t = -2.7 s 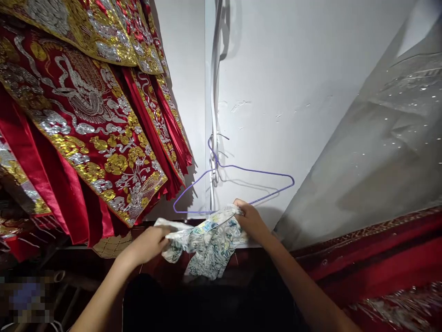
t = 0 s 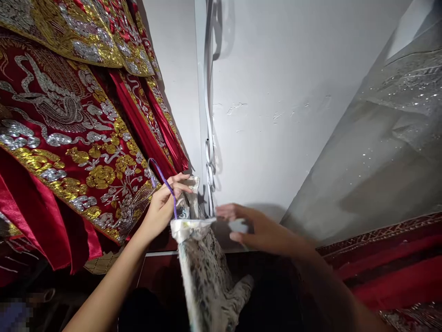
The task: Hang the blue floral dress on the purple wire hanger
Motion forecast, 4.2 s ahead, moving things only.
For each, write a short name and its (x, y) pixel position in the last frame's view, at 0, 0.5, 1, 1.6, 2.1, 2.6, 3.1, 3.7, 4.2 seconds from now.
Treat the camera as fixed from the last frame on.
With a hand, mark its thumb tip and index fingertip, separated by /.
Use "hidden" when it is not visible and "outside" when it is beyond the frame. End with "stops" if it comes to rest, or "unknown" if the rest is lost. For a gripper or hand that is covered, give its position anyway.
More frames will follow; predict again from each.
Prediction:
blue floral dress: (206, 272) (151, 278) (211, 223) (205, 248) (197, 277) (208, 271) (220, 249) (209, 233) (203, 232)
purple wire hanger: (175, 217) (164, 219) (235, 169) (206, 220) (208, 305) (233, 258) (242, 209) (213, 183) (216, 182)
left hand: (182, 188)/(192, 195) (168, 197)/(184, 221) (157, 207)/(178, 202) (184, 231)/(185, 225) (178, 246)/(196, 239) (169, 253)/(175, 242) (190, 243)/(193, 238) (188, 240)/(182, 230) (184, 242)/(175, 235)
right hand: (236, 241)/(219, 216) (205, 223)/(211, 191) (259, 198)/(266, 170) (221, 213)/(219, 191) (201, 289)/(198, 289) (246, 251)/(244, 257) (259, 204)/(255, 206) (231, 172)/(230, 176) (240, 192)/(242, 197)

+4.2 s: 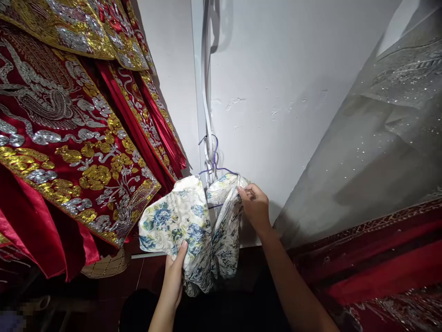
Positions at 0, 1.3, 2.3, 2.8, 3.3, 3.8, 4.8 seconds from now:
blue floral dress: (204, 231) (203, 228) (221, 252) (226, 266) (209, 244) (231, 246) (212, 287)
purple wire hanger: (216, 179) (213, 200) stops
left hand: (185, 241)/(174, 235) (177, 249)/(165, 242) (231, 282)/(234, 287) (227, 210)/(228, 207) (142, 235)/(148, 228) (190, 245)/(192, 248) (212, 283)/(211, 245)
right hand: (239, 189)/(242, 194) (221, 262)/(220, 277) (236, 190)/(233, 198) (231, 210)/(228, 222) (225, 268)/(226, 286) (239, 263)/(240, 280) (203, 285)/(202, 274)

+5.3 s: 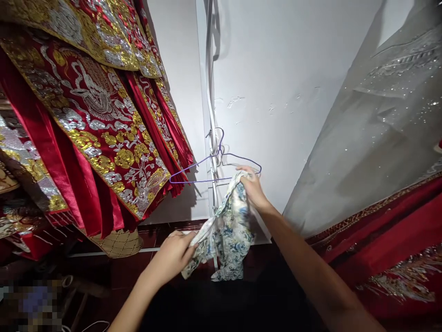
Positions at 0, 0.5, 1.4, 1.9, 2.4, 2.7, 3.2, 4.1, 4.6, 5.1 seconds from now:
blue floral dress: (228, 231) (225, 227) (238, 221) (229, 224) (225, 302) (206, 249) (218, 214) (221, 210) (227, 215) (228, 218)
purple wire hanger: (218, 167) (218, 167) (224, 168) (231, 166) (209, 235) (185, 214) (215, 158) (220, 167) stops
left hand: (199, 245)/(200, 248) (183, 202)/(188, 202) (190, 173)/(188, 173) (194, 163)/(192, 157) (216, 206)/(221, 210) (193, 196)/(192, 198) (210, 214)/(214, 202) (224, 216)/(215, 207) (217, 167)/(207, 158) (219, 180)/(211, 167)
right hand: (239, 179)/(236, 173) (256, 188)/(263, 194) unknown

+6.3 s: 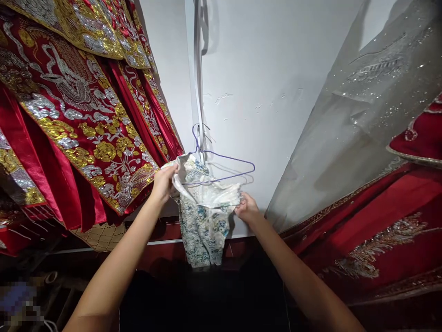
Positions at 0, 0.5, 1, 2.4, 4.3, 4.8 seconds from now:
blue floral dress: (205, 214) (189, 236) (207, 240) (206, 221) (222, 201) (183, 262)
purple wire hanger: (209, 166) (209, 166) (209, 166) (209, 166) (188, 153) (181, 195)
left hand: (179, 166)/(178, 177) (176, 206)/(179, 216) (199, 223)/(191, 205) (169, 198)/(164, 204) (184, 154)/(181, 160) (194, 177)/(208, 178)

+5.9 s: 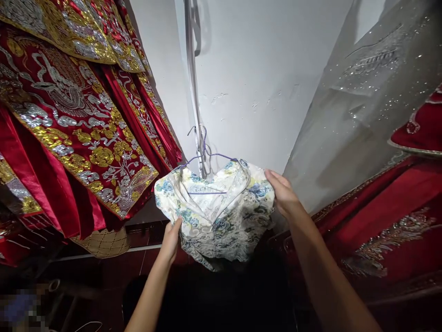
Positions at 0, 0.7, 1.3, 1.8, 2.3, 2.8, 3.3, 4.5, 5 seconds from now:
blue floral dress: (218, 214) (199, 215) (217, 206) (214, 210) (200, 209) (218, 203) (225, 240) (212, 224) (218, 214)
purple wire hanger: (206, 169) (204, 167) (204, 167) (204, 167) (204, 167) (204, 167) (204, 167) (222, 170) (209, 165)
left hand: (183, 215)/(183, 213) (169, 226)/(161, 222) (216, 232)/(217, 235) (207, 174)/(209, 170) (196, 168)/(197, 171) (179, 209)/(179, 213) (216, 208)/(220, 211) (178, 176)/(182, 171) (172, 168)/(173, 162)
right hand: (269, 171)/(263, 173) (212, 225)/(214, 237) (219, 188)/(217, 195) (214, 174)/(212, 181) (208, 181)/(209, 190) (213, 216)/(212, 227) (218, 225)/(211, 226) (241, 198)/(242, 200) (261, 183)/(261, 183)

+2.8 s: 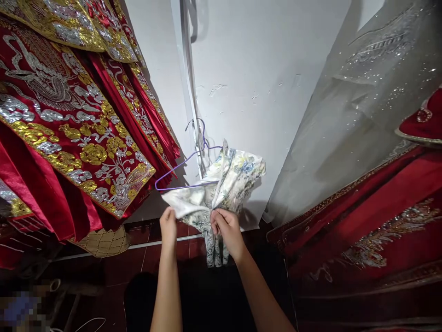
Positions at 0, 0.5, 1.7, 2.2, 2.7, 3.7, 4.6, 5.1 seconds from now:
blue floral dress: (218, 198) (225, 237) (212, 220) (219, 210) (211, 208) (192, 231) (218, 208) (209, 196)
purple wire hanger: (197, 165) (197, 165) (221, 165) (208, 160) (203, 160) (174, 196) (198, 159) (198, 159)
left hand: (178, 206)/(178, 210) (217, 205)/(220, 207) (176, 172)/(180, 167) (169, 164)/(171, 158) (163, 171)/(164, 176) (171, 186)/(171, 195) (217, 220)/(221, 225) (208, 193)/(202, 181)
right hand: (213, 212)/(212, 224) (218, 221)/(211, 223) (242, 193)/(242, 195) (262, 177)/(262, 178) (266, 161)/(248, 171) (226, 185)/(224, 184) (273, 180)/(277, 177) (214, 222)/(214, 225)

